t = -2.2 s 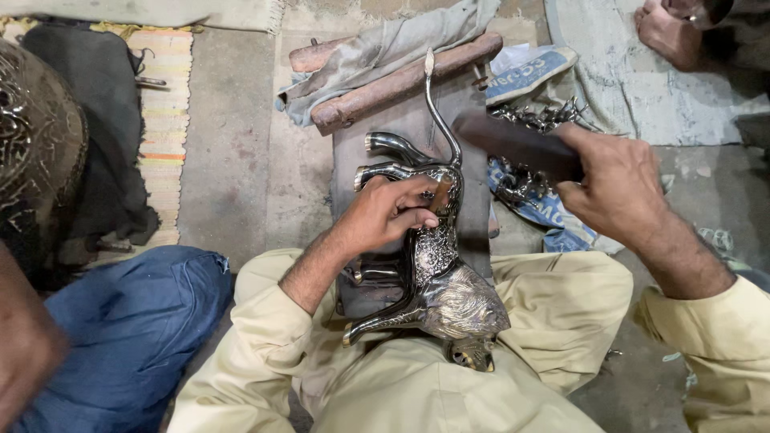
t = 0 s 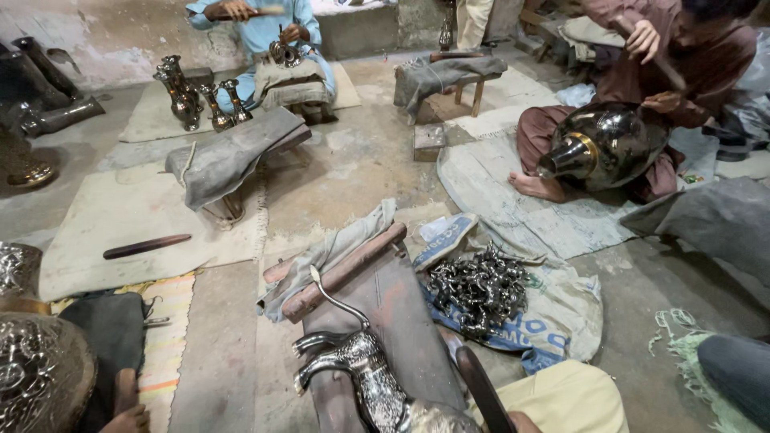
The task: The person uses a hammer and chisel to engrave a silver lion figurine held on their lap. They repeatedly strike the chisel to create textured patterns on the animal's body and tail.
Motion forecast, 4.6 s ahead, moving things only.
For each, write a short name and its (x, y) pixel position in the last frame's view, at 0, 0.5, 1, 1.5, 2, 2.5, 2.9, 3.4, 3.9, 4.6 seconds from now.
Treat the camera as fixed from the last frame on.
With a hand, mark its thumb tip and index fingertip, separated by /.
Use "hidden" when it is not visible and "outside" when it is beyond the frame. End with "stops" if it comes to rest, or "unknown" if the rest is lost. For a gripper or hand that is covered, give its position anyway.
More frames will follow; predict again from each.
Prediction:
silver lion figurine: hidden (388, 406) (381, 423) (376, 429) (377, 431) outside outside stops
dark wooden mallet stick: hidden (511, 430) (524, 412) (485, 370) (438, 337) (429, 331) (432, 331) (451, 323) (454, 325) (460, 320)
small wooden-handled chisel: hidden outside (335, 394) (359, 388) (358, 388) (358, 391) (357, 393) (352, 394) (373, 392) (372, 393)

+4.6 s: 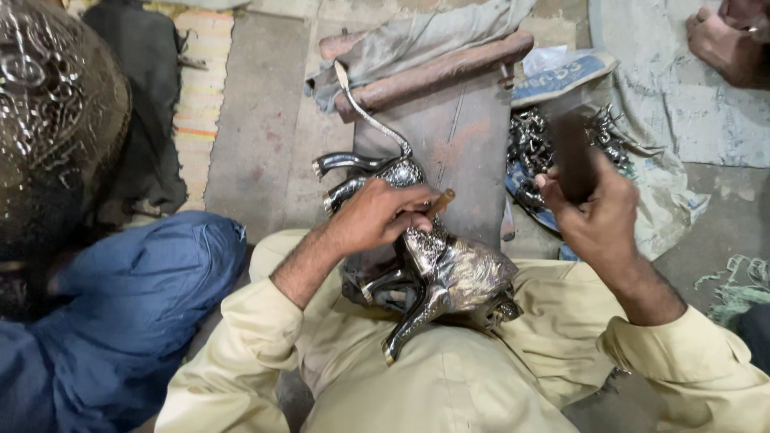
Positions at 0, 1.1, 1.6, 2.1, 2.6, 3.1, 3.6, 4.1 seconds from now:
dark wooden mallet stick: (575, 162) (547, 202) (566, 187) (558, 192) (570, 201) (550, 205) (560, 196) (579, 179)
left hand: (432, 228)/(441, 198) (425, 231)/(440, 204) (419, 231)/(439, 207) (417, 231)/(440, 209) (416, 229)/(442, 208) (436, 231)/(444, 202) (429, 229)/(446, 204) (435, 232)/(450, 205)
right hand: (546, 193)/(554, 174) (537, 208)/(547, 183) (554, 201)/(556, 174) (557, 205)/(553, 179) (563, 210)/(563, 184) (545, 221)/(551, 191) (564, 207)/(557, 180) (550, 204)/(560, 181)

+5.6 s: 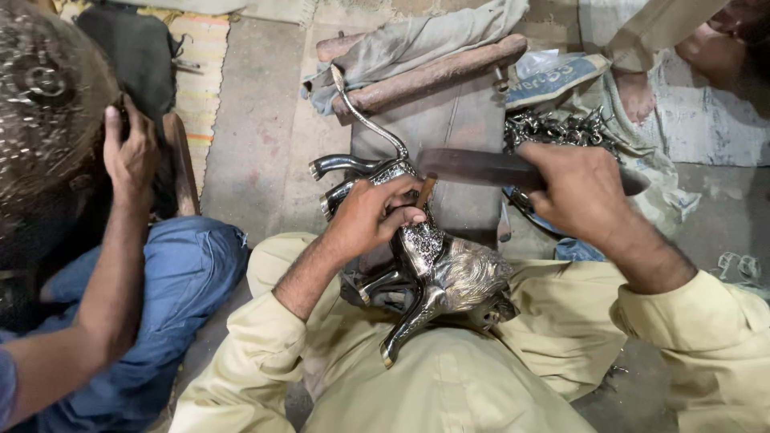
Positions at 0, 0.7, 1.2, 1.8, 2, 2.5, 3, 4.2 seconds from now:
dark wooden mallet stick: (532, 172) (546, 178) (528, 149) (533, 165) (530, 151) (541, 174) (532, 162) (539, 174)
right hand: (532, 184)/(522, 153) (535, 193)/(529, 163) (515, 170)/(522, 149) (526, 180)/(529, 157) (529, 178)/(531, 155) (534, 181)/(539, 158) (539, 180)/(533, 154) (532, 182)/(535, 155)

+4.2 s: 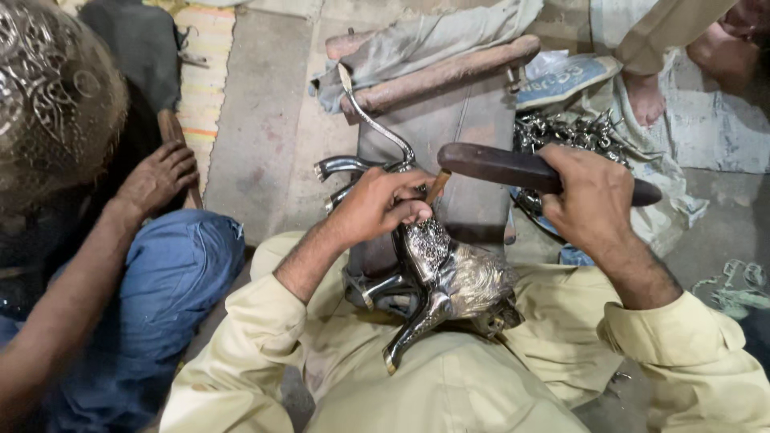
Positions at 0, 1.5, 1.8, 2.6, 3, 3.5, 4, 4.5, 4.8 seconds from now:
dark wooden mallet stick: (549, 174) (526, 147) (516, 118) (525, 138) (507, 138) (498, 129) (503, 122) (489, 108) (491, 124)
small wooden-handled chisel: (436, 189) (425, 174) (421, 177) (420, 176) (405, 177) (401, 183) stops
left hand: (428, 210)/(435, 183) (427, 199)/(416, 172) (426, 200)/(415, 172) (424, 197)/(413, 167) (418, 199)/(402, 174) (409, 199)/(396, 179) stops
right hand: (541, 183)/(546, 156) (517, 160)/(506, 127) (517, 160)/(511, 126) (520, 152)/(515, 122) (506, 166)/(504, 138) (507, 145)/(480, 115) (499, 136)/(480, 111) (495, 135)/(487, 110) (497, 137)/(482, 115)

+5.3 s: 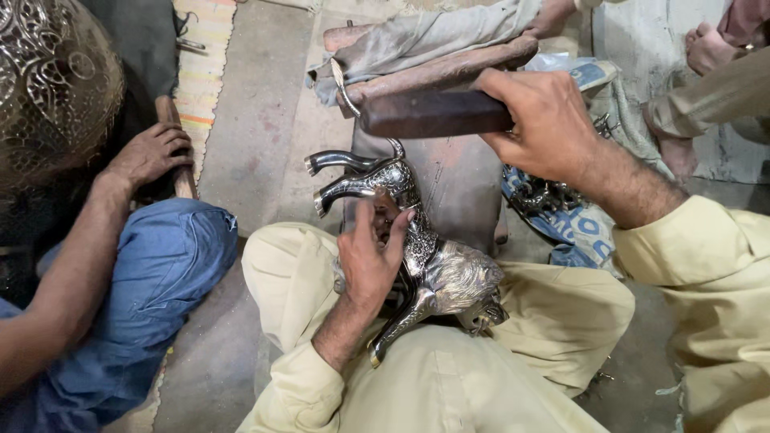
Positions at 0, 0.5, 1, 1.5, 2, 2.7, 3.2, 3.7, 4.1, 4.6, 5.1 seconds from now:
dark wooden mallet stick: (481, 113) (509, 109) (510, 108) (486, 118) (469, 100) (526, 208) (552, 196) (540, 209) (537, 204) (536, 209) (546, 223)
small wooden-handled chisel: (387, 207) (386, 206) (388, 206) (387, 210) (379, 209) (421, 184) (458, 199) (458, 196) (461, 195) (460, 198) (456, 200)
left hand: (405, 211)/(386, 209) (401, 213)/(383, 210) (403, 212)/(384, 212) (403, 215)/(385, 208) (400, 212)/(382, 205) (423, 206)/(423, 175) (448, 223)/(462, 191) stops
right hand: (486, 129)/(481, 101) (491, 125)/(465, 109) (486, 124)/(467, 102) (492, 131)/(469, 109) (476, 121)/(462, 90) (506, 233)/(508, 219) (521, 219)/(530, 206) (536, 219)/(540, 191) (534, 217)/(540, 191) (530, 217)/(539, 193) (539, 232)/(537, 204)

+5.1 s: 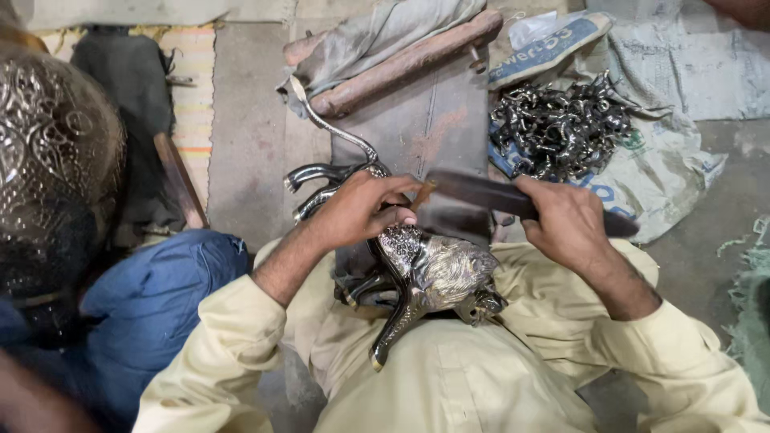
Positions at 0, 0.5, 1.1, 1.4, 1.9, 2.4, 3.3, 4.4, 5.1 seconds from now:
dark wooden mallet stick: (529, 203) (519, 157) (507, 167) (512, 182) (512, 169) (533, 222) (512, 270) (510, 295) (521, 301)
small wooden-handled chisel: (421, 197) (421, 190) (419, 189) (419, 191) (417, 194) (322, 177) (273, 156) (283, 158) (307, 138)
left hand: (416, 220)/(423, 188) (421, 218)/(418, 182) (420, 218)/(416, 185) (415, 218)/(414, 186) (417, 221)/(416, 187) (341, 198)/(333, 174) (284, 159)/(280, 147) (296, 165)/(287, 153) (325, 147)/(317, 134)
right hand: (523, 214)/(516, 186) (507, 187)/(517, 154) (510, 193)/(510, 162) (505, 196)/(507, 165) (516, 192)/(517, 165) (508, 242)/(508, 222) (488, 314)/(498, 294) (485, 338)/(494, 309) (489, 343)/(507, 323)

